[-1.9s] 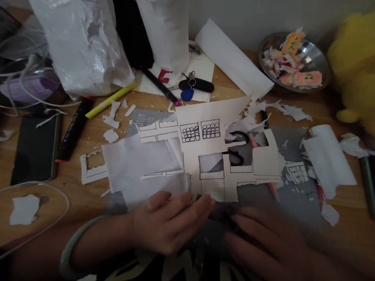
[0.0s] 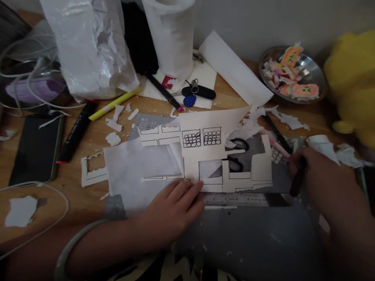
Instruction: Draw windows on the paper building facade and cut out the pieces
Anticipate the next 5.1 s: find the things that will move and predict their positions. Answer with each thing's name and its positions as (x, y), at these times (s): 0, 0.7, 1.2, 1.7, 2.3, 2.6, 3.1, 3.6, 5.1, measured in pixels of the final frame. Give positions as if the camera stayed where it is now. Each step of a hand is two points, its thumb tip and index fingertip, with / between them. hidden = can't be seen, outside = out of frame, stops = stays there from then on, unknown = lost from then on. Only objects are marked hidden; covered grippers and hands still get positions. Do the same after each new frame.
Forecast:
black fineliner pen: (299, 176) (250, 225) (250, 222) (248, 217) (247, 212) (246, 211) (248, 213) (295, 227) (249, 199)
steel ruler: (246, 200) (236, 199) (237, 198) stops
pink patterned paper strip: (279, 153) (289, 163) stops
right hand: (292, 162)/(291, 168) (243, 200)/(236, 207) (238, 200)/(232, 202) (237, 194)/(230, 196) (236, 191)/(230, 191) (234, 190)/(229, 190) (237, 190)/(231, 193) (254, 195)/(235, 192) (227, 198)/(222, 196)

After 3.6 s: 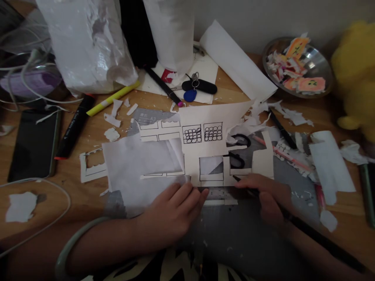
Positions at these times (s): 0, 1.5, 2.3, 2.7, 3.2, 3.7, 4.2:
black fineliner pen: (299, 223) (251, 195) (272, 196) (275, 195) (261, 198) (256, 200) (275, 193)
right hand: (256, 191)/(236, 188) (228, 194)/(223, 192) (244, 191)/(240, 193) (245, 190)/(243, 192) (234, 194)/(229, 192) (230, 194)/(223, 191) (244, 190)/(241, 191)

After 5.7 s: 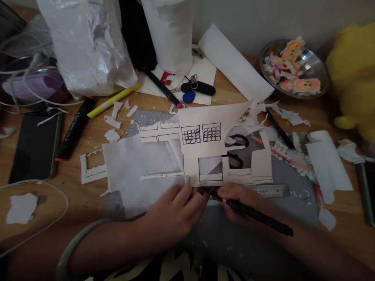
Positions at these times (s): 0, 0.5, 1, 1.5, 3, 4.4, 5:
right hand: (224, 205)/(218, 198) (224, 204)/(218, 199) (223, 202)/(217, 198) (223, 201)/(217, 197) (225, 199)/(219, 192) (230, 200)/(225, 196) (229, 201)/(225, 198)

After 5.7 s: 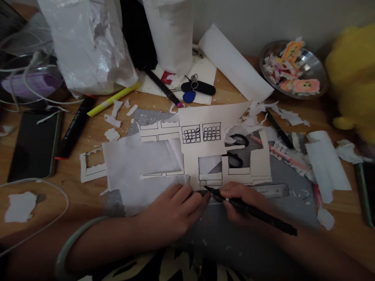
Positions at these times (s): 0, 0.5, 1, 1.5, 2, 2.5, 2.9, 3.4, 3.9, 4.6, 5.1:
black fineliner pen: (251, 210) (249, 211) (247, 211) (245, 210) (247, 207) (259, 204) (259, 201) (258, 202) (257, 202) stops
right hand: (227, 202)/(222, 197) (223, 205)/(219, 197) (222, 206)/(216, 197) (221, 205)/(214, 195) (222, 200)/(216, 194) (228, 198)/(227, 191) (230, 193)/(230, 188) (231, 193)/(229, 190) (230, 195)/(227, 191) (228, 198)/(225, 192) (228, 199)/(226, 193)

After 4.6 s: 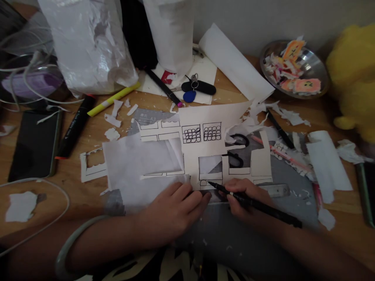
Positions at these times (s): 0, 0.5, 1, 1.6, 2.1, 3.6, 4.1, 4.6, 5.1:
black fineliner pen: (255, 204) (255, 204) (255, 204) (258, 203) (261, 201) (260, 197) (258, 198) (258, 198) (261, 199)
right hand: (229, 198)/(225, 192) (228, 199)/(226, 193) (228, 199)/(226, 194) (231, 198)/(228, 195) (232, 196)/(230, 194) (232, 191)/(227, 188) stops

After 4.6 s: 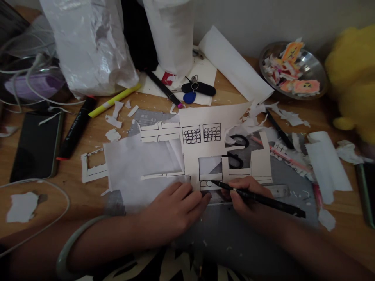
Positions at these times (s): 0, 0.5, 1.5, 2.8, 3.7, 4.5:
black fineliner pen: (258, 198) (261, 200) (266, 196) (262, 198) (265, 195) (267, 192)
right hand: (230, 192)/(226, 189) (231, 193)/(229, 192) (238, 189)/(236, 189) (235, 193)/(234, 193) (237, 192)/(238, 194) (237, 187)/(235, 188)

